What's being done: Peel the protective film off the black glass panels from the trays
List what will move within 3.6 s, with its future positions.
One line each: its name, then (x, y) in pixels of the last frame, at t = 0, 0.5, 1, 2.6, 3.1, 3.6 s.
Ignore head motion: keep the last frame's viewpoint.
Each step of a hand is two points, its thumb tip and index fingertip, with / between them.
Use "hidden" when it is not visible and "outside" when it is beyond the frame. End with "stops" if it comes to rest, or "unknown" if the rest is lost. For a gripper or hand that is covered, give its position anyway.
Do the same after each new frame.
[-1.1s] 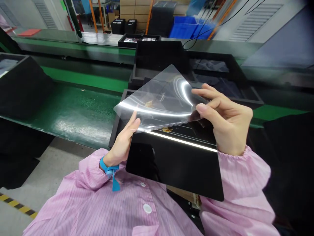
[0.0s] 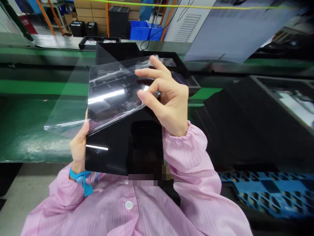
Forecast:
black glass panel: hidden (91, 117) hidden (8, 132) (14, 131) (14, 131)
clear protective film: (105, 95) (88, 111) hidden hidden hidden hidden
black foam tray: (119, 56) (119, 56) (98, 67) (33, 131) stops
black glass panel: hidden (152, 121) (152, 121) (152, 121) (155, 126) (154, 96)
right hand: (136, 86)/(147, 104) (140, 77)/(134, 71) (108, 85)/(106, 83) (150, 105)/(150, 100) (150, 103)/(155, 105) (172, 67)/(181, 75)

